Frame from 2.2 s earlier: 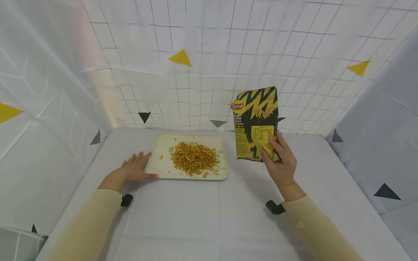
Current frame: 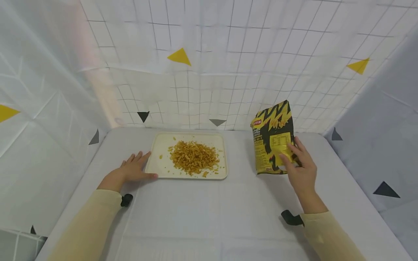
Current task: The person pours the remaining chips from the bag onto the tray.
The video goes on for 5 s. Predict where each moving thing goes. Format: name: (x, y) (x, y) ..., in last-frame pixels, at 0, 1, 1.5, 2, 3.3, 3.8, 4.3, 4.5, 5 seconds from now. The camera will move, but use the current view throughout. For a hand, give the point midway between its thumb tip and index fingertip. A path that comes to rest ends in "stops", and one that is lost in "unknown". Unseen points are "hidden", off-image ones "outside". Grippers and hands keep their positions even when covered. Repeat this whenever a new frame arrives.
yellow and black chip bag: (274, 139) (289, 141) (289, 140) (295, 140) (268, 150) (270, 155) (267, 155) (266, 155) (262, 154)
right hand: (289, 151) (303, 147) (304, 147) (303, 146) (274, 156) (264, 162) (257, 164) (260, 161) (268, 158)

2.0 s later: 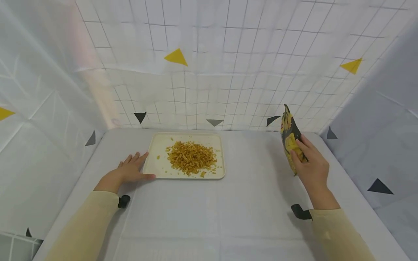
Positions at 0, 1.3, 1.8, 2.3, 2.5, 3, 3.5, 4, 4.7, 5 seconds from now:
yellow and black chip bag: (291, 139) (265, 149) (267, 154) (263, 154) (263, 154) (259, 154) (259, 154) (260, 153) (257, 153) (255, 153)
right hand: (299, 145) (271, 155) (261, 161) (254, 163) (257, 160) (265, 157) (262, 159) (259, 158) (254, 159) (252, 159)

